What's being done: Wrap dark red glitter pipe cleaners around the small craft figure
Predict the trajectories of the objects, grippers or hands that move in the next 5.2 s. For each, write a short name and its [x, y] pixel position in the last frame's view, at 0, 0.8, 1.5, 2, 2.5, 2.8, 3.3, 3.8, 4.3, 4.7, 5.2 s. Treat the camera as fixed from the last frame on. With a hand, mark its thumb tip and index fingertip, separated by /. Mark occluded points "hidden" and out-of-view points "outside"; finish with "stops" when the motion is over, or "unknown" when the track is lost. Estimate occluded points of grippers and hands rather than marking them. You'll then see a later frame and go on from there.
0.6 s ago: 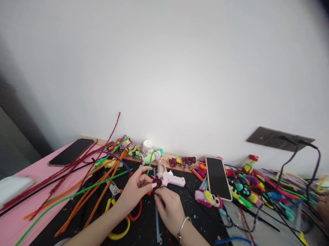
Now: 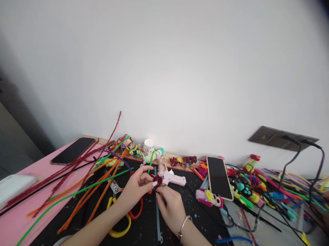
left hand: [158, 183]/[153, 171] [158, 183]/[155, 171] [157, 183]/[156, 171] [156, 183]/[156, 172] [156, 184]/[156, 173] [155, 183]/[157, 173] [156, 183]/[157, 174] [156, 181]/[156, 172] [155, 178]/[153, 170] [156, 182]/[155, 176] [157, 182]/[154, 178]
right hand: [158, 193]/[153, 193] [158, 192]/[152, 194] [159, 192]/[153, 194] [159, 193]/[153, 194] [158, 193]/[153, 194] [158, 193]/[152, 194] [158, 192]/[152, 194] [159, 193]/[154, 194] [161, 189]/[157, 189] [167, 178]/[168, 178] [163, 181]/[165, 181]

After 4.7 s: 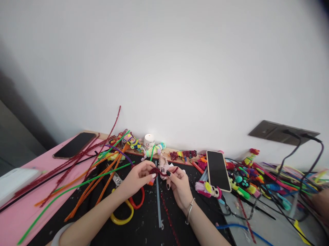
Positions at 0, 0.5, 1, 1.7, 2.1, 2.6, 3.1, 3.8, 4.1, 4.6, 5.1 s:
small craft figure wrapped in dark red: [153, 174] [153, 175] [153, 176] [154, 176] [155, 190] [151, 175] stops
dark red glitter pipe cleaner: [164, 174] [165, 174] [165, 174] [165, 175] [166, 179] [159, 156] [155, 152] [157, 153] stops
left hand: [157, 174]/[156, 169] [158, 175]/[155, 171] [158, 176]/[154, 171] [157, 177]/[154, 173] [159, 192]/[157, 186] [153, 169]/[150, 164] stops
right hand: [168, 171]/[169, 171] [164, 174]/[165, 174] [168, 171]/[168, 174] [169, 171]/[168, 176] [169, 170]/[169, 178] [173, 178]/[170, 163] unknown

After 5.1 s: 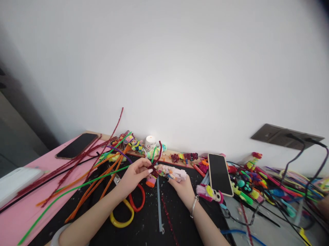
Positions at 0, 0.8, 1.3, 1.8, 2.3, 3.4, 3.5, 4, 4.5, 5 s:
dark red glitter pipe cleaner: [159, 156] [159, 155] [157, 154] [155, 153] [154, 153] [152, 152] [152, 152] [152, 152] [153, 152] [156, 153]
left hand: [154, 170]/[151, 166] [153, 169]/[150, 165] [152, 168]/[149, 164] [151, 167]/[148, 162] [150, 165]/[147, 161] [150, 164]/[147, 159] [150, 164]/[147, 160] [150, 164]/[147, 160] [151, 165]/[148, 160] [152, 167]/[149, 163]

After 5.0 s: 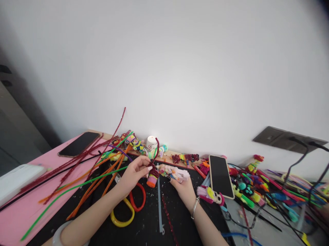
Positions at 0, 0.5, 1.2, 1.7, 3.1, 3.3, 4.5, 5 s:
small craft figure wrapped in dark red: [153, 177] [153, 178] [152, 177] [153, 177] [151, 185] [150, 186] [154, 178] [155, 178]
dark red glitter pipe cleaner: [157, 153] [159, 155] [159, 155] [156, 152] [169, 181] [169, 183] [162, 182] [161, 183]
left hand: [153, 167]/[150, 163] [154, 169]/[151, 165] [155, 169]/[152, 165] [152, 166]/[149, 161] [156, 181]/[162, 185] [158, 183]/[164, 188] [156, 174]/[154, 167] [158, 174]/[154, 169]
right hand: [169, 178]/[168, 171] [169, 177]/[168, 171] [169, 177]/[168, 171] [169, 178]/[168, 172] [174, 178]/[174, 172] [175, 177]/[174, 181] [165, 183]/[159, 188] [164, 185]/[157, 189]

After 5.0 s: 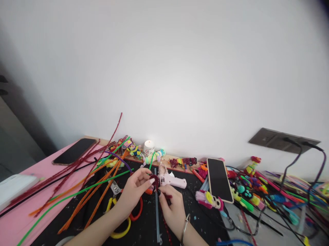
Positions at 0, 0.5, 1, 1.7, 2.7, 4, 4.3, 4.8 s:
dark red glitter pipe cleaner: [158, 189] [160, 189] [161, 189] [161, 186] stops
left hand: [155, 179]/[151, 174] [157, 181]/[152, 176] [158, 183]/[152, 176] [157, 183]/[154, 175] [156, 185]/[152, 174] [156, 180]/[154, 176] [148, 170]/[150, 171] [153, 175]/[151, 170]
right hand: [161, 191]/[154, 195] [161, 191]/[154, 195] [162, 189]/[154, 191] [162, 185]/[155, 187] [159, 185]/[156, 201] [163, 180]/[159, 190] [162, 180]/[160, 193] [161, 181]/[157, 192]

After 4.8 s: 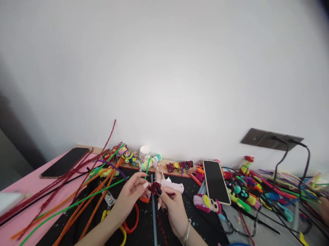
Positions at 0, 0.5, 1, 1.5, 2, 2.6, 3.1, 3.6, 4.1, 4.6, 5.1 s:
left hand: [150, 182]/[148, 176] [153, 191]/[151, 180] [149, 187]/[149, 180] [139, 178]/[141, 175] [142, 182]/[144, 175] [146, 180]/[144, 175] [146, 180]/[146, 178] [142, 179]/[142, 172] [143, 185]/[144, 174] [149, 184]/[149, 177] [152, 192]/[153, 183]

